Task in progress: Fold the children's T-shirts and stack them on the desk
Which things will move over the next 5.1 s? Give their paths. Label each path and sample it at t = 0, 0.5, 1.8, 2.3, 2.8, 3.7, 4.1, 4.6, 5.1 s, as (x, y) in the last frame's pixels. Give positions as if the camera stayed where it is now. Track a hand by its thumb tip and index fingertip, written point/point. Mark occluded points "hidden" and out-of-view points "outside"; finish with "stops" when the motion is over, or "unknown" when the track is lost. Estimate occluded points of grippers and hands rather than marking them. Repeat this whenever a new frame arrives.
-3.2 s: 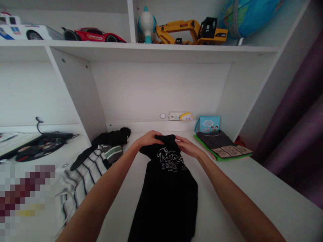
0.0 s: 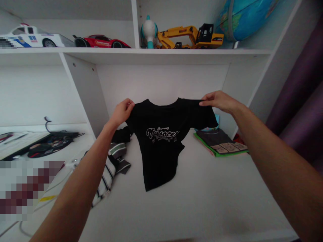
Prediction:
black T-shirt with white lettering: (163, 138) (163, 114) (172, 179) (174, 183) (186, 172) (183, 182) (191, 173) (178, 119) (181, 110)
left hand: (133, 106)/(134, 107) (118, 84)/(118, 83) (153, 164)/(152, 153) unknown
right hand: (198, 105)/(199, 105) (218, 78)/(217, 76) (181, 155)/(180, 147) (228, 226)/(216, 211) (139, 157)/(142, 155) (164, 146)/(160, 142) (177, 117)/(180, 113) (200, 90)/(202, 89) (220, 65)/(215, 68)

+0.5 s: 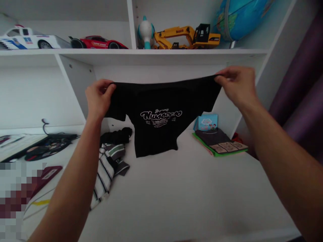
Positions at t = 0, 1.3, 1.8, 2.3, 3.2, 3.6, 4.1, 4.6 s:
black T-shirt with white lettering: (160, 116) (171, 181) (173, 185) (185, 173) (182, 184) (190, 174) (176, 120) (179, 112)
left hand: (115, 86)/(115, 85) (152, 165)/(151, 154) unknown
right hand: (215, 79)/(214, 77) (180, 156)/(179, 148) (227, 228)/(215, 213) (138, 159)/(141, 156) (163, 147)/(159, 144) (174, 118)/(178, 114) (197, 91)/(199, 90) (216, 67)/(212, 70)

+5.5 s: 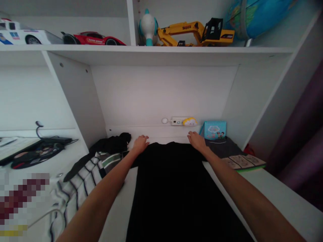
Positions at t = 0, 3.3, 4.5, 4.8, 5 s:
black T-shirt with white lettering: (174, 188) (181, 190) (171, 197) (171, 202) (172, 204)
left hand: (151, 143)/(150, 141) (161, 159)/(160, 151) (161, 143)/(167, 150) (164, 151)/(164, 150) (163, 152)/(162, 150)

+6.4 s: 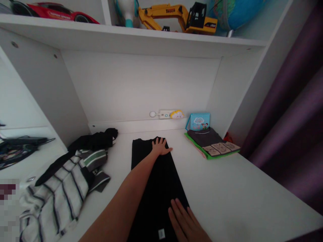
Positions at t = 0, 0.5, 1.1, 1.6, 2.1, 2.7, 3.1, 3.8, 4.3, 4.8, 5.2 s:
black T-shirt with white lettering: (158, 185) (152, 195) (154, 207) (152, 172) (151, 176) (148, 175) (144, 178) (152, 167) (157, 179) stops
left hand: (172, 147)/(166, 139) outside/(163, 199) (135, 197)/(139, 191) (138, 152)/(137, 153) (154, 165)/(150, 152) (143, 160)/(138, 151) (136, 157)/(132, 153) (126, 144)/(126, 140) (136, 156)/(134, 151) (139, 153)/(138, 151) (144, 174)/(142, 174)

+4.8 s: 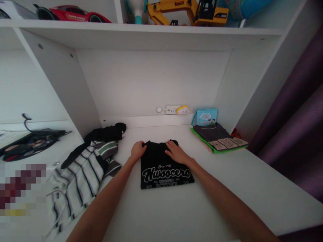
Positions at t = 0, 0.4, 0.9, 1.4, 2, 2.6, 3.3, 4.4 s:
black T-shirt with white lettering: (164, 165) (165, 166) (184, 165) (222, 127) (218, 134) stops
black T-shirt with colorful round print: (102, 134) (102, 134) (102, 134) (102, 134) (102, 134) (102, 134) (105, 122) hidden
left hand: (146, 146)/(145, 144) (151, 164)/(149, 164) (171, 161)/(164, 147) (210, 130)/(202, 121) (212, 137)/(202, 129) (182, 160)/(180, 147) (101, 110)/(103, 109) (129, 156)/(132, 147)
right hand: (168, 150)/(168, 142) (180, 162)/(181, 158) (191, 152)/(188, 149) (232, 121)/(231, 118) (229, 129)/(230, 126) (202, 131)/(204, 127) (160, 148)/(157, 141) unknown

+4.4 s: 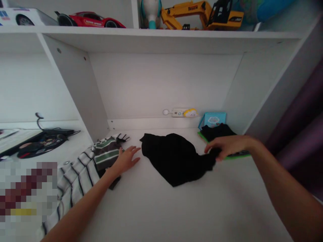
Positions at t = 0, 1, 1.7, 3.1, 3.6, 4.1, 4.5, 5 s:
black T-shirt with colorful round print: hidden (202, 149) (190, 186) (180, 175) stops
left hand: (138, 158)/(140, 149) (139, 150)/(145, 154) (171, 184)/(181, 172) (169, 165)/(168, 151) (168, 167)/(169, 155) (169, 166)/(171, 156) (169, 156)/(172, 151) (173, 159)/(177, 153)

